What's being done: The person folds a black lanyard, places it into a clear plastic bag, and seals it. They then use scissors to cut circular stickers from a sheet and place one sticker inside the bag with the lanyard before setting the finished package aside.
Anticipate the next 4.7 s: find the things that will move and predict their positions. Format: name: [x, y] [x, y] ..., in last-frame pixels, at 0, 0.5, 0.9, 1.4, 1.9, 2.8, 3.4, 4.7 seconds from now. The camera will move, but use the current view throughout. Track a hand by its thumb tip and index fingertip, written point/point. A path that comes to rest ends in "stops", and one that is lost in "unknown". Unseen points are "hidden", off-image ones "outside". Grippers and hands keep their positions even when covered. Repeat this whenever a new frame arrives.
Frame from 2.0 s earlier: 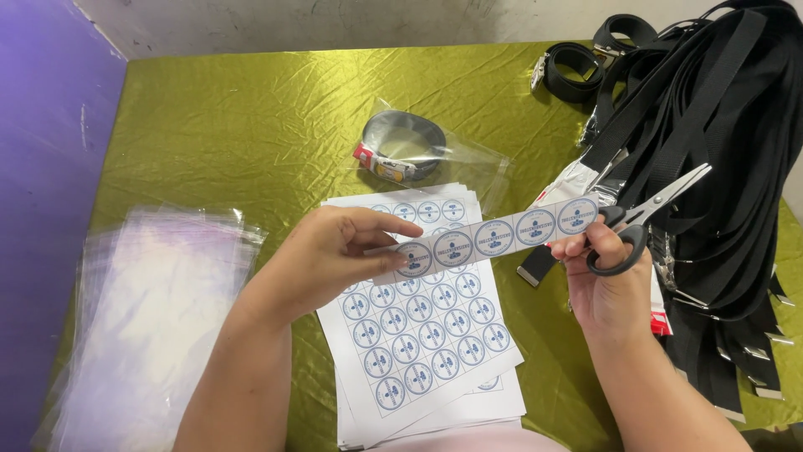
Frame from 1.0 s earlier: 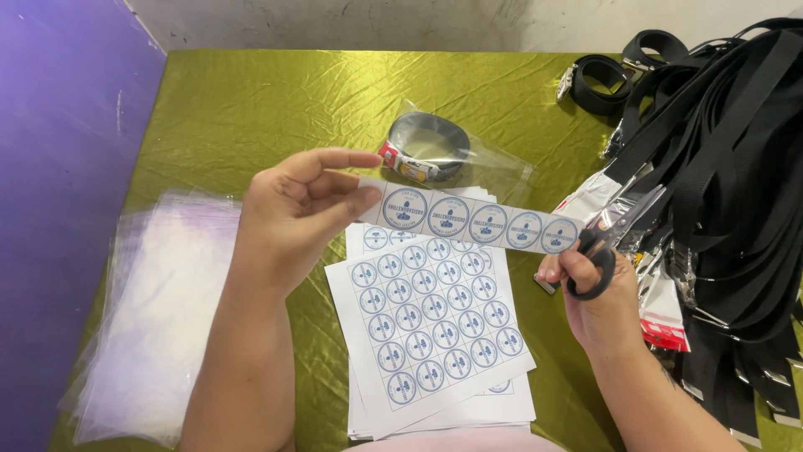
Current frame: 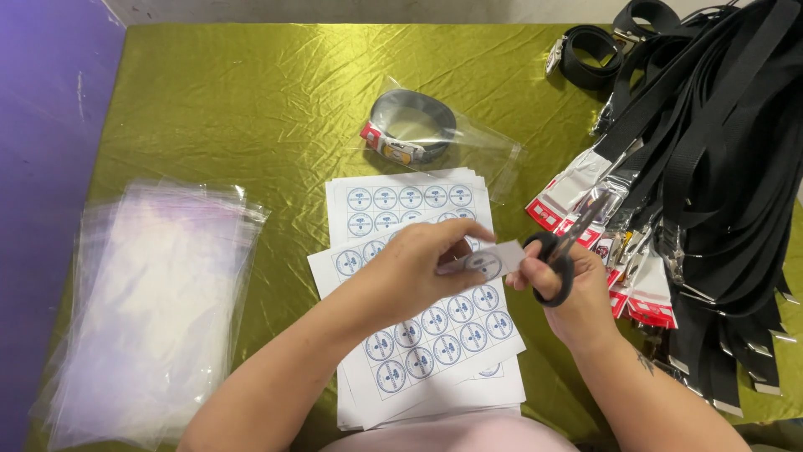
black-handled scissors: [561, 249] [564, 246] [503, 289] [495, 314] [496, 315] [497, 313] [496, 312] [490, 305]
strip of round stickers: [462, 267] [454, 282] [409, 250] [418, 286] [420, 291] stops
left hand: [478, 280]/[490, 234] [480, 255]/[481, 251] [434, 219]/[429, 233] [459, 255]/[440, 267] [463, 260]/[447, 270] stops
right hand: [516, 261]/[519, 260] [525, 258]/[526, 257] [484, 318]/[481, 309] [505, 357]/[473, 335] [504, 354]/[473, 335] [501, 351]/[473, 335] [501, 352]/[474, 334] [476, 343]/[483, 338]

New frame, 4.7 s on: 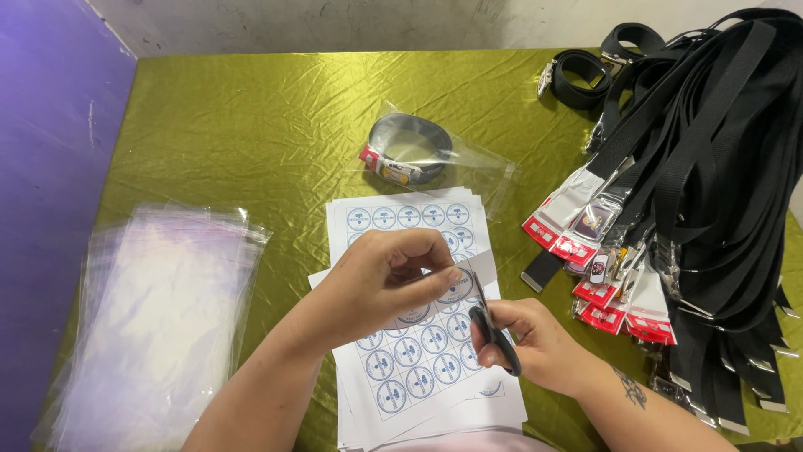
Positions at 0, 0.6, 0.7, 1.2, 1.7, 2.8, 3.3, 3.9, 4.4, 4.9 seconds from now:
black-handled scissors: [487, 319] [483, 321] [483, 321] [482, 324] [484, 323] [606, 248] [610, 243] [546, 263] [513, 305] [491, 327]
strip of round stickers: [418, 308] [416, 313] [415, 313] [420, 317] [420, 317] [473, 261] [466, 252] [437, 293] [398, 271] [421, 282]
left hand: [459, 278]/[438, 288] [452, 285]/[442, 294] [451, 283]/[442, 291] [457, 288]/[443, 299] [457, 292]/[443, 302] [423, 283]/[434, 265] [368, 267]/[389, 235] [454, 295]/[465, 255] [420, 265]/[445, 224] [439, 287]/[470, 239]
right hand: [474, 357]/[480, 352] [468, 358]/[481, 353] [468, 359]/[481, 353] [469, 363]/[478, 353] [468, 359]/[477, 352] [560, 254]/[557, 257] [568, 255]/[565, 252] [514, 280]/[513, 277] [507, 340]/[498, 332] [499, 363]/[473, 350]

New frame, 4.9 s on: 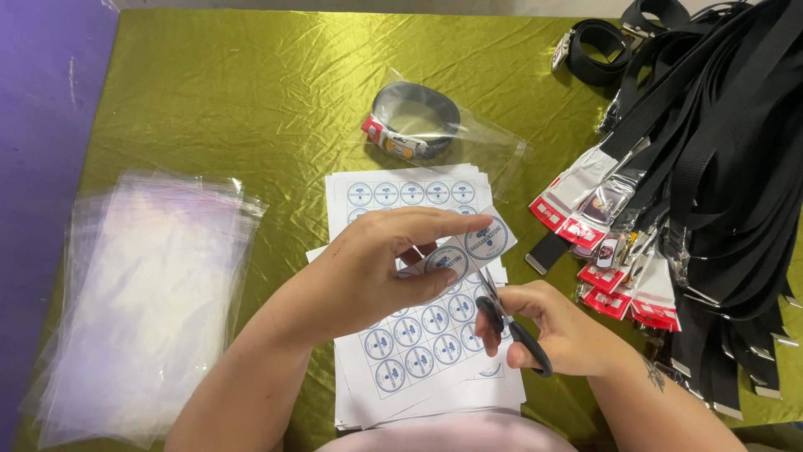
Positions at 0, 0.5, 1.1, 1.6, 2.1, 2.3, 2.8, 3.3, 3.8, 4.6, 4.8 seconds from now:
black-handled scissors: [502, 316] [500, 319] [501, 318] [499, 314] [498, 312] [498, 310] [499, 310] [495, 277] [488, 281] [500, 288] [500, 288]
strip of round stickers: [433, 269] [442, 279] [443, 279] [441, 277] [445, 284] [444, 284] [448, 286] [432, 272] [423, 301] stops
single cut round sticker: hidden hidden hidden hidden [499, 257] [499, 255] [503, 259] [477, 253] [473, 247] [550, 204] [547, 189]
left hand: [451, 273]/[488, 223] [462, 285]/[498, 238] [460, 285]/[497, 239] [460, 283]/[497, 237] [468, 289]/[504, 244] [470, 290]/[505, 243] [472, 294]/[511, 248] [449, 278]/[481, 239] [464, 259]/[473, 234] [446, 201]/[454, 160] [386, 165]/[367, 123]
right hand: [513, 356]/[480, 338] [510, 356]/[482, 340] [508, 354]/[484, 340] [494, 352]/[495, 344] [490, 352]/[494, 341] [486, 347]/[495, 341] [483, 341]/[497, 341] [507, 297]/[518, 286] [502, 293]/[504, 269] [564, 209]/[567, 200] [561, 195]/[563, 187]

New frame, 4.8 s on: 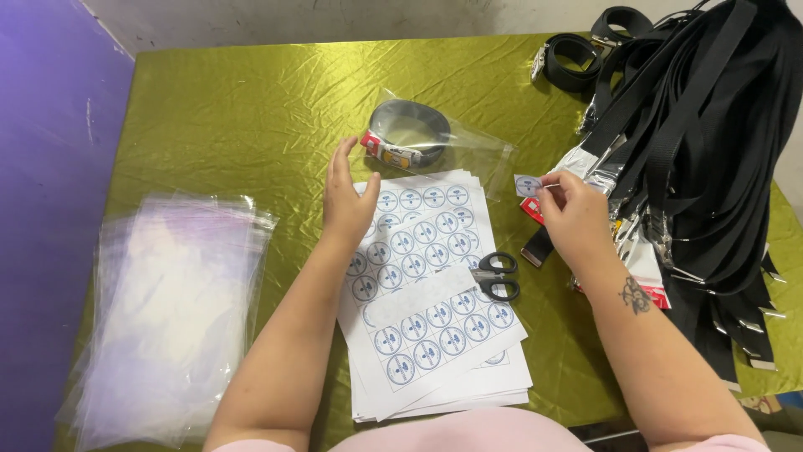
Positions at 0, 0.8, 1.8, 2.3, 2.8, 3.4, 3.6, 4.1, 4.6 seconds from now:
single cut round sticker: [527, 187] [458, 144] [423, 166] [419, 169] [415, 168] [405, 165] [404, 164] [418, 165] [418, 165]
left hand: [375, 175]/[354, 138] [381, 183]/[364, 143] [379, 185]/[371, 152] [380, 186]/[373, 154] [379, 188]/[373, 156] [379, 188]/[373, 157] [379, 187]/[373, 156] [391, 185]/[373, 158] [397, 188]/[379, 175]
right hand: [541, 191]/[542, 184] [467, 154]/[470, 148] [432, 172]/[430, 160] [424, 177]/[423, 163] [424, 180]/[422, 168] [427, 177]/[412, 165] [440, 180]/[420, 168] [518, 165]/[511, 144] [481, 204]/[480, 198]

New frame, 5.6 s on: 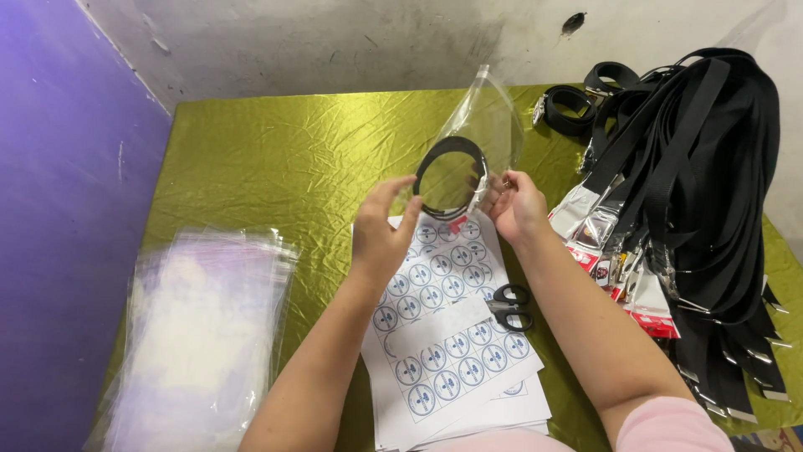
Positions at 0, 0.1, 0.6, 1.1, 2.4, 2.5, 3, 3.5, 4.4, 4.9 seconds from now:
clear bag with coiled black lanyard: [454, 176] [456, 188] [463, 262] [447, 271] [452, 277] stops
left hand: [420, 201]/[417, 182] [407, 186]/[396, 166] [432, 225]/[430, 218] [406, 259]/[405, 248] [407, 269]/[404, 265] [404, 269]/[400, 265] [403, 268]/[397, 262] [396, 265]/[393, 265] [395, 263]/[402, 256] [435, 307]/[414, 248]
right hand: [510, 172]/[507, 180] [514, 175]/[510, 181] [523, 221]/[520, 228] [511, 242]/[506, 242] [515, 244]/[523, 235] [517, 243]/[523, 238] [517, 243]/[521, 236] [520, 242]/[533, 229] [520, 253]/[507, 240] [515, 246]/[499, 249]

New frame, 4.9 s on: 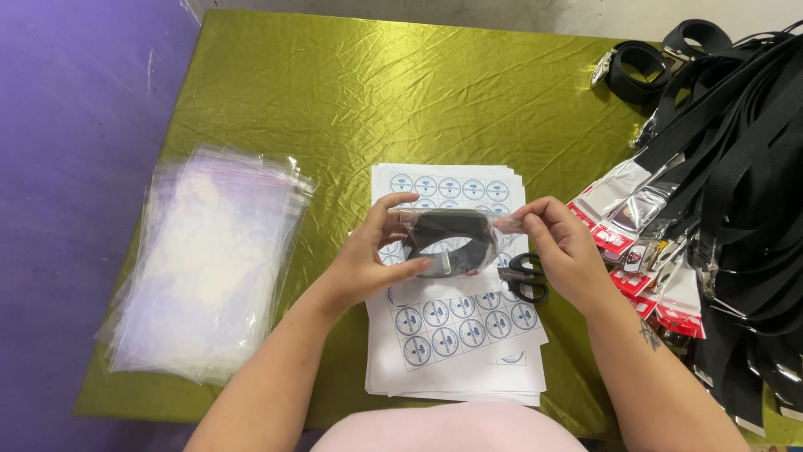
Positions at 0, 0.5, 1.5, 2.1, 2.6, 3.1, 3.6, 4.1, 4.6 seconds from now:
clear bag with coiled black lanyard: [449, 242] [469, 236] [448, 235] [455, 218] [332, 71] [243, 50] [239, 52] [240, 38] [238, 37]
left hand: [431, 268]/[419, 202] [429, 273]/[408, 186] [392, 222]/[421, 218] [416, 219]/[408, 209] [299, 91]/[275, 69] [215, 48]/[197, 39] [204, 47]/[191, 41] [277, 35]/[252, 16] [290, 40]/[253, 4]
right hand: [530, 216]/[512, 217] [508, 253]/[522, 198] [488, 237]/[478, 234] [497, 215]/[487, 220] [486, 226]/[480, 206] [462, 288]/[458, 255] stops

